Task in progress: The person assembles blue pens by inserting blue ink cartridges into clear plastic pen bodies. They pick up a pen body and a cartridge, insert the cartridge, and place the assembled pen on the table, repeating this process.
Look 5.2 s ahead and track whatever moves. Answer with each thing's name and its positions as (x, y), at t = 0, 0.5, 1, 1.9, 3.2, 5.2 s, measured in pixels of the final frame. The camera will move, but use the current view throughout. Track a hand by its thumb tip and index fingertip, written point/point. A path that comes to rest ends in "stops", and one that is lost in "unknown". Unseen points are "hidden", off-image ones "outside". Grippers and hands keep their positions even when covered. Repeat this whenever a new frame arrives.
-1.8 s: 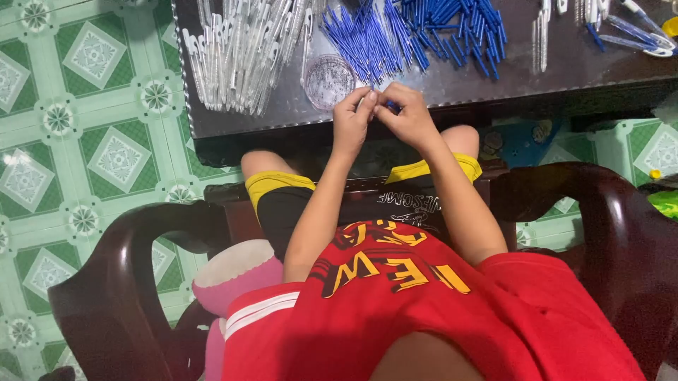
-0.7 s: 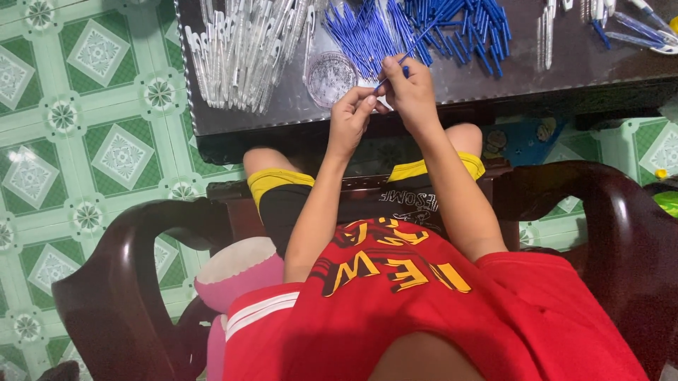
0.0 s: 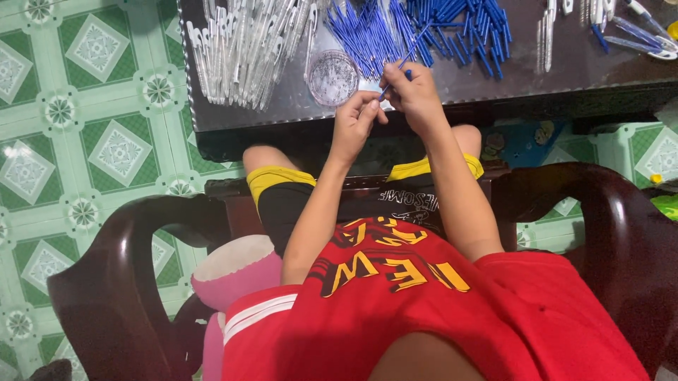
clear pen body with white clip: (366, 110) (368, 107) (368, 107) (356, 117) (351, 124) (375, 110)
thin blue ink cartridge: (400, 70) (412, 62) (394, 81) (406, 75) (406, 82) (417, 67)
short blue plastic pen plunger: (408, 75) (413, 75) (404, 85) (444, 56) (459, 47) hidden
left hand: (378, 101)/(383, 99) (382, 99)/(386, 97) (382, 99)/(385, 97) (377, 100)/(381, 103) (376, 101)/(379, 103) (391, 101)/(397, 89)
right hand: (385, 64)/(382, 86) (394, 62)/(387, 80) (381, 77)/(368, 81) (476, 20)/(440, 40) (493, 19)/(460, 34) (442, 11)/(441, 15)

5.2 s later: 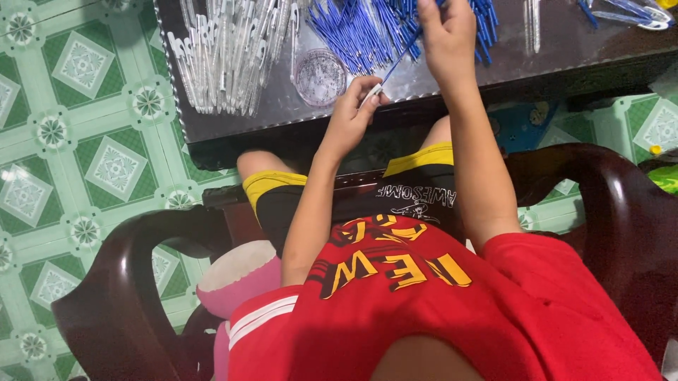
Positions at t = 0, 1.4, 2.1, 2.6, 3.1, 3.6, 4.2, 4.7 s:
clear pen body with white clip: hidden hidden hidden hidden (262, 76) (276, 91) (279, 99) (315, 103)
left hand: (377, 96)/(382, 83) (306, 92)/(309, 91) (272, 85)/(262, 78) (263, 87)/(259, 78) (269, 89)/(262, 78) (278, 98)/(276, 95) (279, 111)/(284, 100) (320, 98)/(327, 90)

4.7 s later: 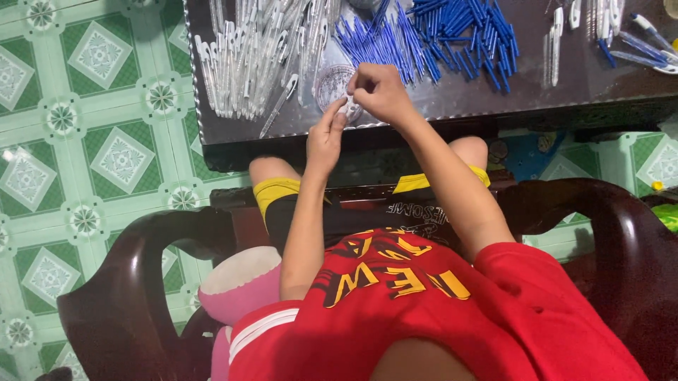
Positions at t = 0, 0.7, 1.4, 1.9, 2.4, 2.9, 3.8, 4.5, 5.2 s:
clear pen body with white clip: (336, 116) (342, 120) (354, 124) (345, 123) (348, 122) (354, 131) (366, 132) (377, 141) (372, 140)
thin blue ink cartridge: hidden hidden hidden hidden (404, 50) (385, 81) (404, 88) (404, 105) (407, 118)
left hand: (341, 113)/(348, 105) (348, 116)/(358, 102) (364, 119)/(368, 104) (353, 113)/(360, 106) (354, 118)/(366, 105) (364, 124)/(371, 119) (380, 123)/(380, 136) (393, 131)/(393, 130) (390, 134)/(388, 129)
right hand: (357, 92)/(353, 94) (371, 107)/(370, 112) (367, 111)/(369, 117) (391, 63)/(402, 57) (402, 61)/(405, 63) (375, 85)/(385, 61) (389, 100)/(405, 82) (390, 122)/(395, 121) (388, 129)/(394, 128)

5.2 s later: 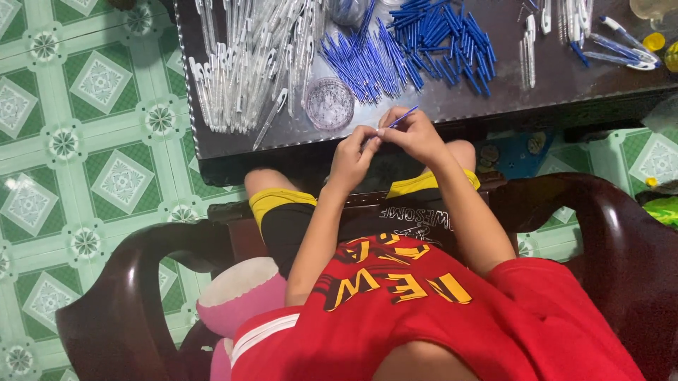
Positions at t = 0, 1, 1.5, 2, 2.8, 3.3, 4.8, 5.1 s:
clear pen body with white clip: (362, 146) (338, 155) (330, 157) (334, 157) (342, 149) (342, 158) (351, 157) (351, 159)
thin blue ink cartridge: (395, 123) (352, 143) (344, 143) (347, 143) (350, 140) hidden hidden hidden
short blue plastic pen plunger: hidden hidden hidden hidden (378, 135) (380, 134) (392, 124) (392, 125)
left hand: (379, 139)/(377, 135) (369, 134)/(369, 132) (357, 134)/(357, 132) (359, 134)/(361, 127) (363, 125)/(368, 114) (369, 141)/(377, 132) stops
right hand: (377, 134)/(383, 134) (436, 70)/(454, 57) (433, 61)/(438, 61) (430, 65)/(435, 51) (379, 139)/(368, 127) (387, 133)/(375, 125) (392, 115)/(391, 125) (395, 117)/(392, 120)

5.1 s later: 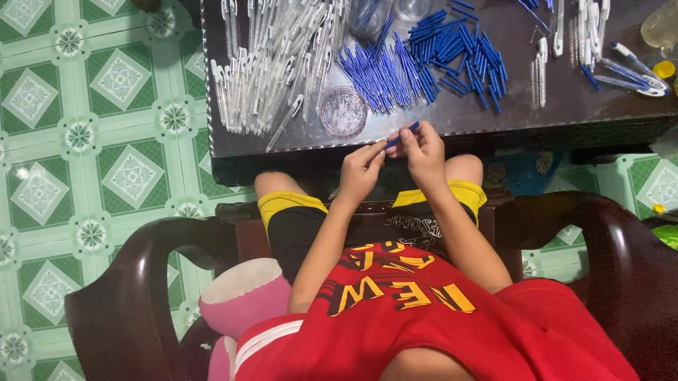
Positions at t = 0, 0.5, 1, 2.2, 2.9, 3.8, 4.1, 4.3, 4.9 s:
clear pen body with white clip: (360, 166) (357, 166) (356, 167) (382, 164) (385, 165) (376, 161) stops
short blue plastic pen plunger: (403, 134) (409, 136) (407, 136) (402, 146) (400, 149) (409, 148) stops
left hand: (383, 151)/(391, 142) (380, 150)/(388, 141) (384, 149)/(390, 140) (385, 162)/(393, 150) (390, 161)/(394, 150) (404, 154)/(404, 145) (403, 153)/(401, 143) (402, 155)/(398, 142) (401, 153)/(401, 149)
right hand: (405, 127)/(402, 130) (398, 135)/(406, 131) (394, 135)/(401, 133) (396, 139)/(402, 136) (396, 152)/(395, 143) (412, 136)/(420, 148) (412, 132)/(420, 148) (414, 131)/(421, 151) (414, 138)/(420, 144)

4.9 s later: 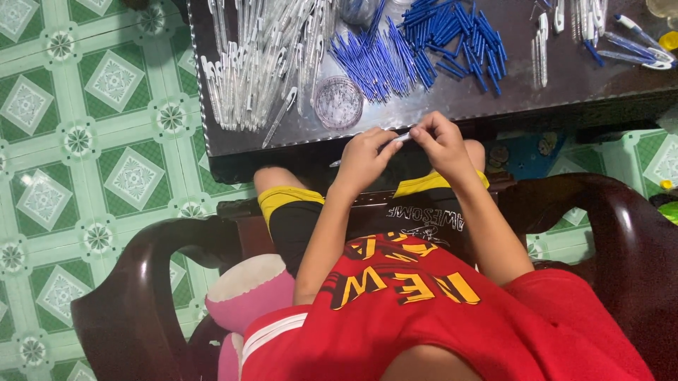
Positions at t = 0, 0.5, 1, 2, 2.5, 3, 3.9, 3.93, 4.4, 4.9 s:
clear pen body with white clip: (372, 149) (370, 152) (361, 150) (355, 140) (353, 137) (352, 142) (362, 156) (362, 154) (354, 113) (350, 86)
thin blue ink cartridge: (362, 152) (361, 156) (353, 151) (347, 143) (344, 140) (342, 144) (348, 157) (348, 155) (348, 115) (347, 87)
short blue plastic pen plunger: (405, 137) (404, 135) (400, 145) (392, 127) (393, 126) (397, 134) (418, 155) (419, 154) (397, 102) (389, 77)
left hand: (398, 143)/(398, 139) (395, 142)/(395, 137) (393, 148)/(392, 144) (385, 135)/(382, 127) (382, 132)/(376, 127) (384, 137)/(378, 133) (378, 156)/(381, 130) (379, 154)/(382, 128) (366, 117)/(349, 107) (350, 87)/(347, 91)
right hand: (412, 127)/(418, 133) (410, 127)/(410, 133) (408, 140)/(411, 149) (398, 117)/(403, 136) (401, 125)/(409, 125) (406, 136)/(413, 133) (428, 160)/(437, 153) (428, 159)/(438, 151) (408, 101)/(414, 97) (405, 75)/(398, 68)

